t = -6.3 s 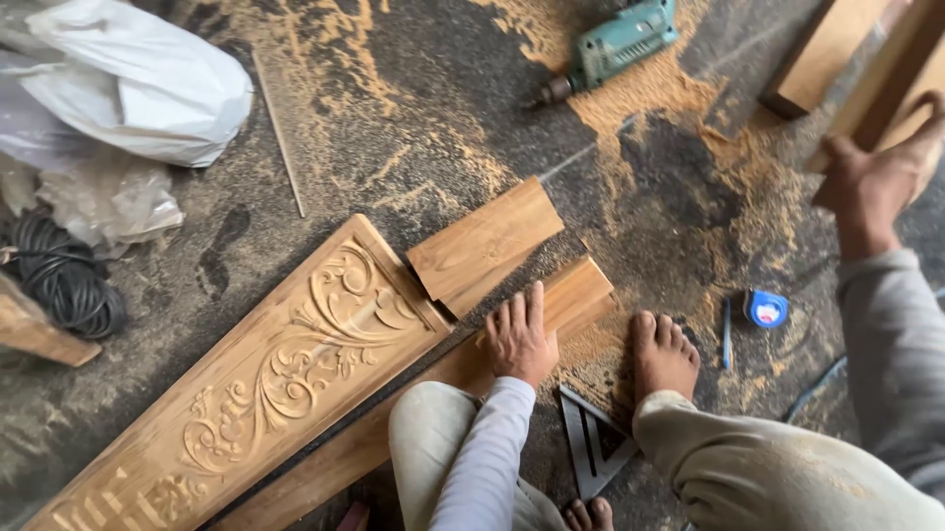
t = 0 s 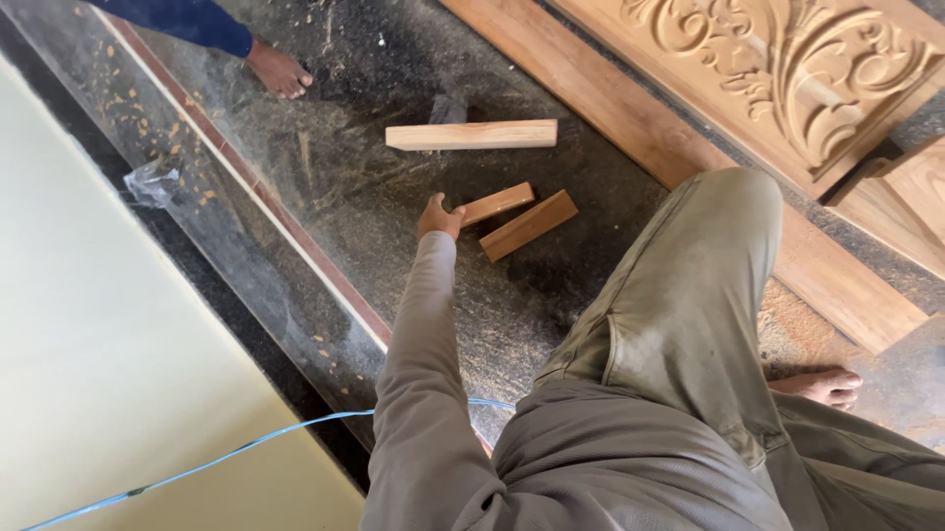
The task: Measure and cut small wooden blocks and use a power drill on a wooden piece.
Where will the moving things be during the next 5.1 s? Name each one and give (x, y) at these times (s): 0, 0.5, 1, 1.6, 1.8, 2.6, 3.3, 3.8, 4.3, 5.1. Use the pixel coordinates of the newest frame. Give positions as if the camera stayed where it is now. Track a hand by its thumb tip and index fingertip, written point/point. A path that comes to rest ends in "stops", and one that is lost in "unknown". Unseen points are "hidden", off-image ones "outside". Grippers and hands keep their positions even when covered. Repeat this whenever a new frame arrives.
blue and white tape measure: hidden hidden (876, 512) (876, 512) (876, 512) outside (931, 416) (862, 298) (888, 304) outside
blue pen: hidden hidden (844, 492) (844, 492) (844, 492) (844, 492) (844, 492) (844, 492) (844, 492) (908, 510)
small pale wooden block: hidden hidden outside outside outside (849, 371) (815, 354) stops
pale wooden block with reddish end: (471, 136) (468, 153) (586, 166) stops
short reddish-brown wooden block: (495, 204) (534, 230) stops
left hand: (463, 207)/(440, 191) (507, 168)/(502, 135) (852, 347)/(874, 321) (887, 421)/(886, 412) outside (848, 367)/(905, 335) (915, 426)/(915, 376) (818, 296)/(808, 295) (812, 297)/(806, 298) (820, 355)/(830, 323)

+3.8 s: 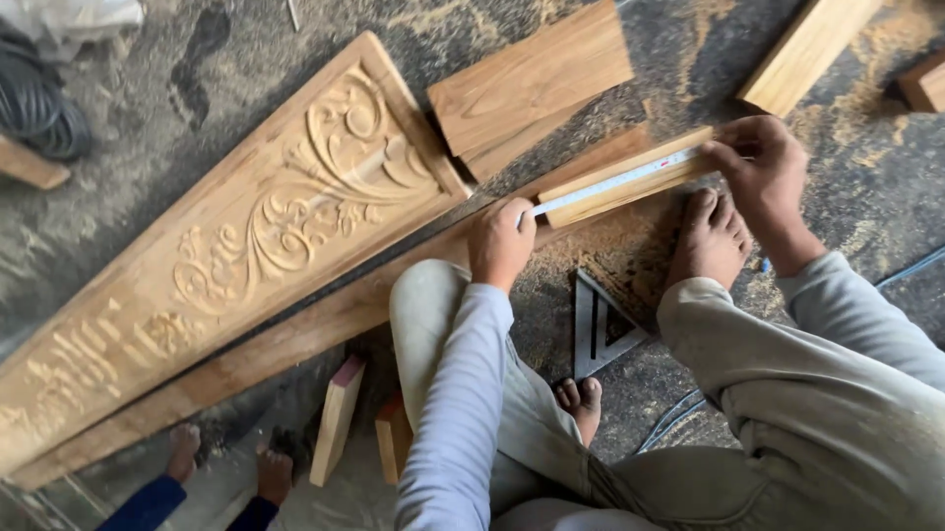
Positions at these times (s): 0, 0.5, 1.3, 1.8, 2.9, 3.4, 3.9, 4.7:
yellow circular saw: outside outside outside outside outside outside (923, 161) (792, 186)
metal speed square: (601, 327) (601, 327) (601, 327) (625, 334) (637, 173) (624, 185) (627, 183) (626, 193)
blue and white tape measure: (517, 218) (521, 214) (569, 239) (593, 259) stops
blue pen: (765, 265) (765, 265) (832, 185) (826, 261) (782, 313) stops
small pale wooden block: (623, 177) (623, 177) (623, 177) (623, 177) (618, 149) (609, 158) (609, 158) (602, 167)
left hand: (527, 210)/(527, 212) (529, 211)/(533, 208) (581, 244)/(553, 217) (614, 280)/(618, 272) (579, 188)/(597, 118) (561, 189)/(588, 129) (577, 187)/(583, 135) (563, 193)/(580, 144)
right hand: (711, 147)/(729, 136) (761, 257)/(790, 240) (827, 201)/(819, 185) (812, 260)/(811, 234) (628, 248)/(619, 231) (625, 239)/(619, 232) (624, 259)/(604, 245) (773, 246)/(795, 237)

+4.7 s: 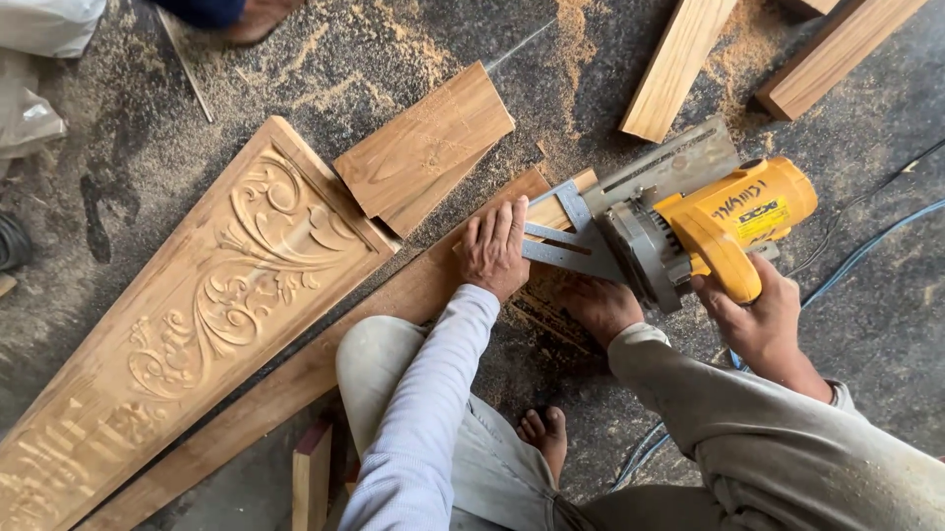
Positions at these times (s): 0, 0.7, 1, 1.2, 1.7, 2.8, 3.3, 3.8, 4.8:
yellow circular saw: (709, 221) (690, 196) (683, 175) (677, 149) (792, 161) (892, 221) stops
metal speed square: (569, 236) (562, 237) (563, 235) (567, 237) (557, 231) (397, 276) stops
blue and white tape measure: (520, 321) (520, 321) (520, 321) (520, 321) (520, 321) (520, 321) (498, 310) (482, 302) (477, 294)
blue pen: (734, 357) (734, 357) (734, 357) (734, 357) (734, 357) (737, 310) (723, 289) (639, 215) (642, 236)
small pale wooden block: (546, 211) (538, 217) (538, 214) (537, 217) (547, 203) (574, 193) (547, 220) (537, 222) (623, 200)
left hand: (510, 242)/(517, 196) (511, 242)/(520, 196) (517, 246)/(521, 195) (525, 247)/(522, 195) (527, 267)/(509, 191) (554, 177)/(537, 108) (490, 247)/(475, 256) (482, 311)/(474, 290) (482, 282)/(482, 285)
right hand: (699, 280)/(720, 269) (685, 244)/(704, 245) (678, 222)/(698, 223) (669, 193)/(686, 187) (576, 290)/(564, 277) (578, 273)/(563, 251) (566, 257)/(576, 249) (578, 237)/(594, 222) (619, 240)/(619, 223)

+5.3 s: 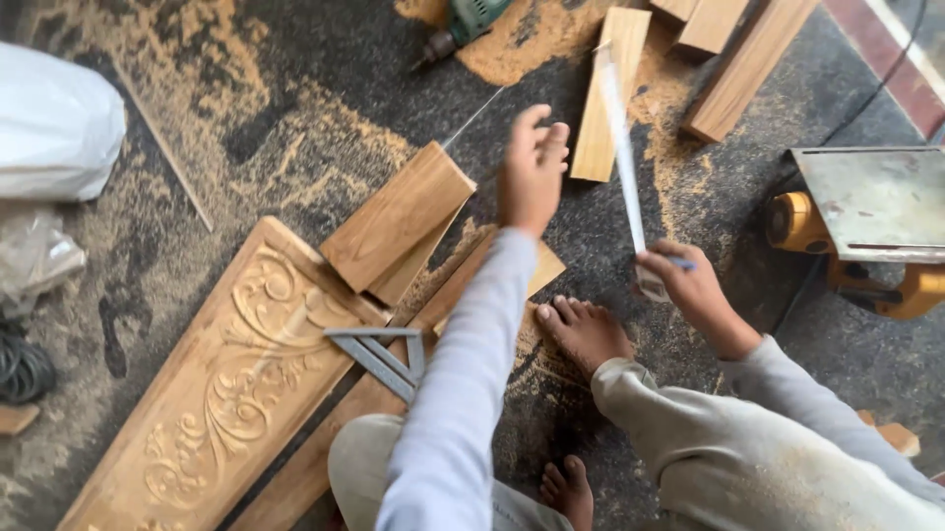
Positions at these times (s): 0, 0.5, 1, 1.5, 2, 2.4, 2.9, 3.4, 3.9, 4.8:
blue and white tape measure: (653, 280) (640, 226) (631, 231) (628, 217) (582, 216) (576, 220) (531, 244) (536, 249) (536, 249) (661, 290)
blue pen: (676, 263) (666, 199) (655, 199) (644, 220) (588, 215) (582, 216) (550, 239) (538, 257) (537, 256) (635, 285)
small pale wooden block: (537, 268) (537, 268) (537, 268) (537, 268) (466, 282) (466, 285) (465, 289) (468, 289) (473, 286) (486, 274)
small pale wooden block: (610, 94) (616, 82) (617, 90) (590, 115) stops
left hand: (564, 137)/(545, 112) (600, 169)/(597, 108) (602, 172)/(595, 113) (514, 330)/(514, 305) (474, 327)/(470, 296) (480, 332)/(468, 299) (498, 324)/(481, 289) (496, 328)/(489, 282) (491, 329)/(489, 282) (371, 319)/(374, 307)
right hand: (637, 259)/(633, 264) (629, 199)/(625, 212) (622, 204)/(622, 217) (613, 223)/(615, 213) (571, 223)/(572, 216) (565, 227)/(569, 217) (529, 240)/(518, 225) (534, 269)/(526, 253) (532, 267)/(526, 251) (531, 299)/(548, 279)

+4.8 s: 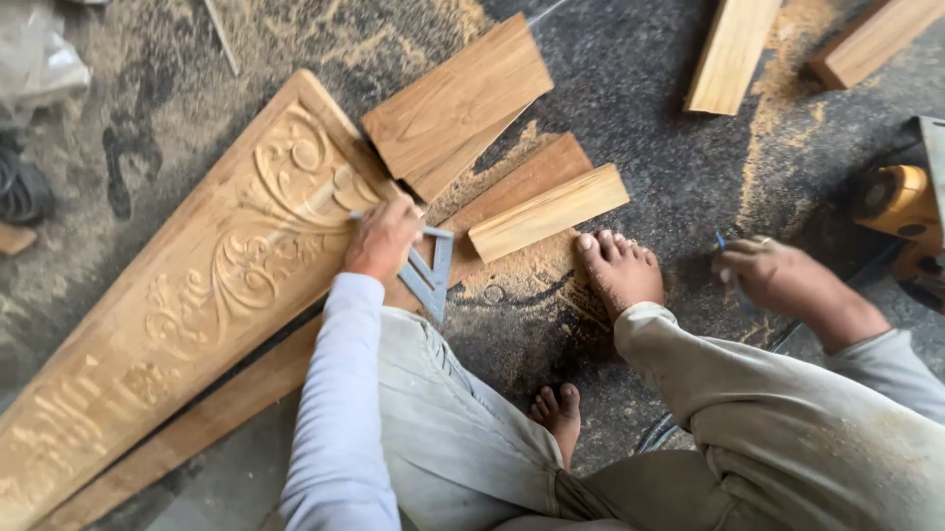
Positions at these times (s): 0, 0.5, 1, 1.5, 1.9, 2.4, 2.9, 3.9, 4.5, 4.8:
yellow circular saw: (904, 204) (904, 204) (904, 204) (936, 188) (923, 179) (863, 170) (742, 198) (706, 176) (688, 88) (795, 144)
metal speed square: (422, 265) (558, 234) (580, 221) (580, 218) (581, 215) (583, 214) (580, 218) stops
blue and white tape measure: (746, 263) (748, 272) (740, 282) stops
blue pen: (722, 251) (709, 290) stops
small pale wooden block: (548, 212) (548, 212) (573, 189) (569, 190) (566, 187) (565, 185) (559, 191) (553, 194) (551, 195) (563, 190)
left hand: (415, 231)/(421, 220) (513, 194)/(516, 190) (553, 224)/(553, 163) (525, 225)/(539, 174) (528, 217)/(534, 165) (528, 215)/(537, 168) (520, 220)/(531, 171) (522, 214)/(534, 172) (530, 230)/(536, 172) (524, 218)/(534, 174)
right hand: (587, 245)/(607, 229) (596, 251)/(606, 229) (595, 253)/(611, 229) (595, 258)/(586, 238) (582, 262)/(572, 247) (576, 258)/(580, 245) (741, 254)/(754, 241) (704, 231)/(713, 222) (684, 130)/(695, 124) (791, 197)/(799, 189)

